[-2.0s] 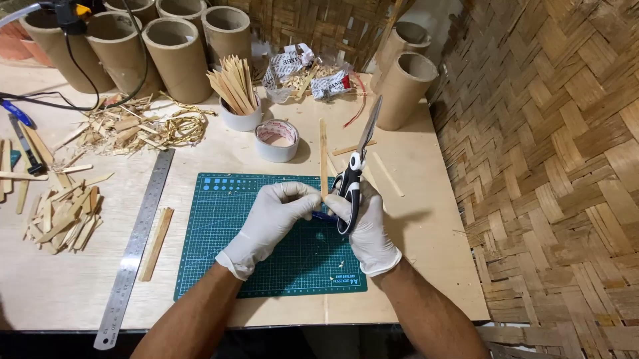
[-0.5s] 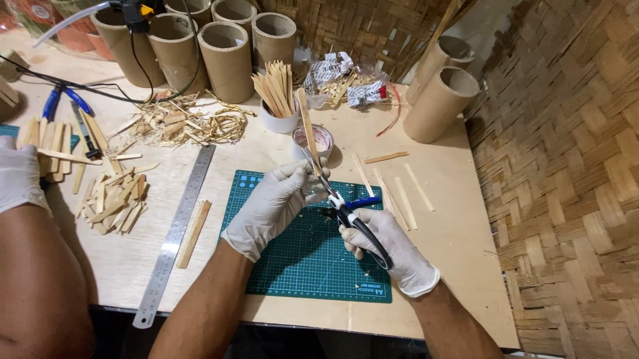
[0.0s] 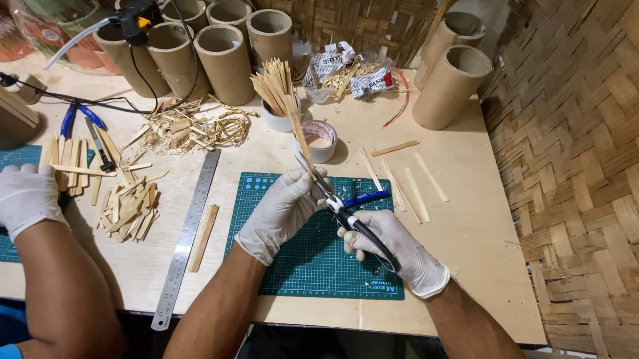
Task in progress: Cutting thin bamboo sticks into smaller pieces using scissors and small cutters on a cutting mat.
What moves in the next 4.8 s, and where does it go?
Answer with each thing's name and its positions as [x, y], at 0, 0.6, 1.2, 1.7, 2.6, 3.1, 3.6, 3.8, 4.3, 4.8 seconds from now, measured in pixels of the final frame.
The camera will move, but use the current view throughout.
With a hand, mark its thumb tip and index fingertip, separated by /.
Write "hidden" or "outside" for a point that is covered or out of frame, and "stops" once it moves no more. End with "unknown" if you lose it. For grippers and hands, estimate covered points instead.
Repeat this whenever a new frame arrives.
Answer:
flat tan bamboo stick: [299, 134] [312, 139] [322, 140] [316, 139] [314, 139] [310, 135] [319, 140] [316, 140] [317, 139] [258, 137]
left hand: [310, 174]/[323, 172] [316, 177]/[328, 178] [319, 177]/[331, 180] [320, 177]/[329, 183] [317, 177]/[331, 178] [320, 176]/[329, 179] [328, 179]/[329, 188] [326, 180]/[329, 186] [316, 175]/[334, 167] [278, 149]/[286, 146]
right hand: [336, 233]/[344, 242] [339, 239]/[338, 247] [335, 237]/[348, 252] [334, 239]/[346, 253] [337, 235]/[357, 252] [337, 237]/[358, 253] [340, 235]/[357, 250] [340, 236]/[362, 253] [341, 235]/[362, 253] [349, 257]/[353, 261]

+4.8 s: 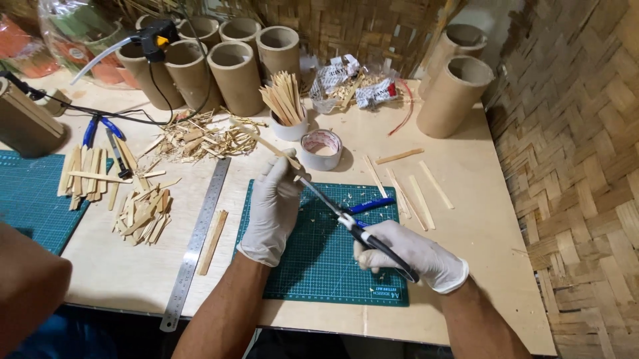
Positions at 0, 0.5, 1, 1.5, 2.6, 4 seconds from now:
black and white scissors: [347, 221] [415, 210] [406, 214] [388, 208] [422, 182] [413, 199]
flat tan bamboo stick: [266, 144] [323, 197] [330, 201] [352, 210] [331, 197] [360, 198]
left hand: [284, 155]/[292, 152] [360, 199]/[352, 202] [362, 201]/[352, 204] [369, 206]/[365, 208] [362, 197]/[353, 200] [347, 194]/[366, 198]
right hand: [352, 260]/[356, 264] [364, 201]/[385, 209] [364, 202]/[383, 212] [369, 201]/[375, 205] [370, 194]/[380, 190] [388, 187]/[400, 184]

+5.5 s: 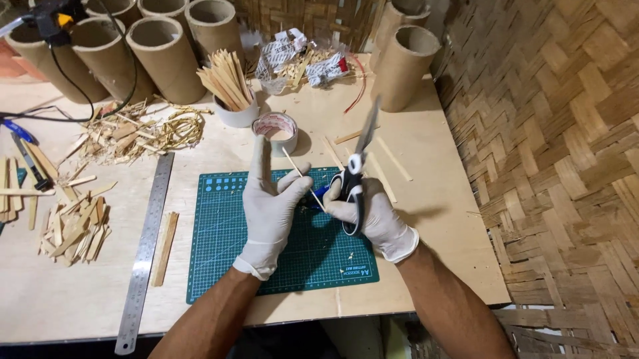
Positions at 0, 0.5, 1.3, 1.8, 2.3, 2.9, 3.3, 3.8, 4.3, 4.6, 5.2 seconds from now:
black and white scissors: [355, 170] [345, 179] [366, 167] [336, 177] [318, 200] [315, 198] [316, 196] [317, 199] [318, 199] [317, 198] [313, 203]
flat tan bamboo stick: [304, 178] [300, 179] [272, 172] [265, 157] [242, 151] [247, 152] [248, 148] [251, 147] [255, 150] [254, 149] [259, 154]
left hand: [315, 180]/[261, 137] [322, 182]/[312, 173] [298, 161]/[297, 164] [280, 162]/[281, 160] [260, 151]/[262, 158] [263, 153]/[265, 161] [283, 161]/[285, 165] [283, 162]/[287, 171] [286, 166]/[290, 172] [287, 166]/[291, 171] [291, 170]/[293, 181]
right hand: [315, 201]/[323, 189] [326, 187]/[329, 185] [335, 182]/[340, 182] [316, 211]/[324, 206] [305, 223]/[314, 229] [306, 225]/[316, 230] [306, 224]/[318, 228] [304, 228]/[311, 227] [302, 224]/[310, 225] [302, 222]/[314, 227] [296, 226]/[319, 225]

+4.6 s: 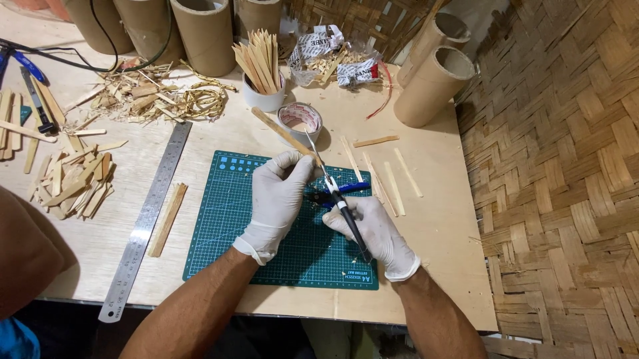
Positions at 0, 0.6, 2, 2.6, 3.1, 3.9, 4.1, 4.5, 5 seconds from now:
flat tan bamboo stick: [286, 136] [290, 142] [288, 128] [303, 126] [309, 132] stops
left hand: [316, 159]/[318, 164] [318, 164]/[319, 175] [321, 160]/[323, 170] [328, 166]/[325, 175] [327, 171]/[323, 180] [323, 173]/[321, 183] [323, 172]/[321, 181] [322, 171]/[319, 180] [320, 171]/[317, 178]
right hand: [320, 217]/[328, 225] [313, 220]/[334, 224] [309, 214]/[331, 217] [328, 222]/[337, 230] [327, 225]/[346, 237] [325, 224]/[345, 238] [325, 220]/[348, 240] [323, 219]/[349, 240] [323, 222]/[342, 238]

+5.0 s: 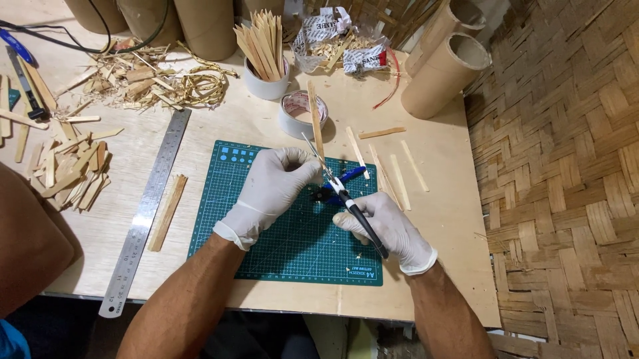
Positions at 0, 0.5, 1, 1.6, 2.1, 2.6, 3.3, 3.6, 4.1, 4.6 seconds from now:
black and white scissors: [343, 194] [381, 178] [396, 166] [401, 161] [383, 163] [373, 171] [357, 188] [337, 195] [315, 211] [332, 227]
flat tan bamboo stick: [316, 122] [302, 120] [345, 148] [352, 180] [318, 160] [240, 183] [193, 194] [188, 199] [181, 208] [181, 208]
flat pale yellow bamboo stick: [400, 182] [400, 182] [400, 182] [400, 182] [400, 182] [400, 182] [400, 182] [400, 182] [400, 182] [424, 187]
left hand: [326, 165]/[323, 172] [325, 160]/[323, 161] [355, 189]/[351, 183] [340, 174]/[345, 173] [328, 165]/[314, 151] [241, 196]/[234, 186] [190, 165]/[187, 158] [257, 76]/[255, 65] [379, 138]/[380, 133] [402, 177]/[405, 173]
right hand: [329, 218]/[348, 235] [349, 208]/[351, 206] [354, 181]/[362, 173] [370, 186]/[367, 182] [359, 188]/[373, 196] [361, 205]/[374, 205] [356, 218]/[367, 206] [349, 222]/[357, 208] [328, 233]/[348, 219] [339, 214]/[351, 230]

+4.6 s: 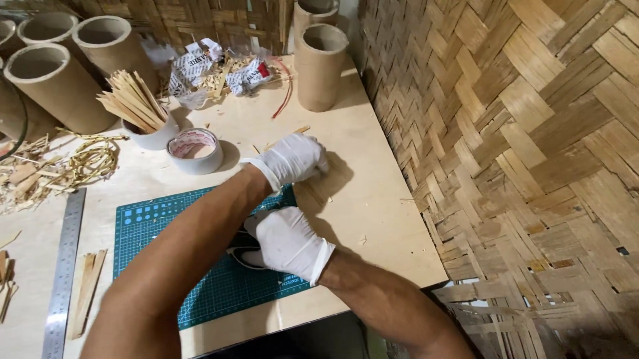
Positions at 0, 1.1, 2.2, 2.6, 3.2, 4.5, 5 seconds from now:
black and white scissors: [240, 251] [297, 161] [266, 174] [284, 173] [231, 213] [228, 219] [235, 217]
flat pale yellow bamboo stick: [321, 179] [2, 233] [133, 222] [182, 192] [83, 193] [39, 203] [50, 201]
left hand: [321, 172]/[323, 168] [157, 161]/[143, 145] [198, 181]/[192, 168] [227, 197]/[219, 186] [186, 185]/[182, 190] [189, 182]/[186, 186] [191, 185]/[189, 187]
right hand: [243, 237]/[262, 246] [262, 190]/[273, 180] [232, 207]/[246, 193] [249, 197]/[264, 189] [221, 237]/[233, 239] [211, 246]/[221, 243] [223, 241]/[243, 243]

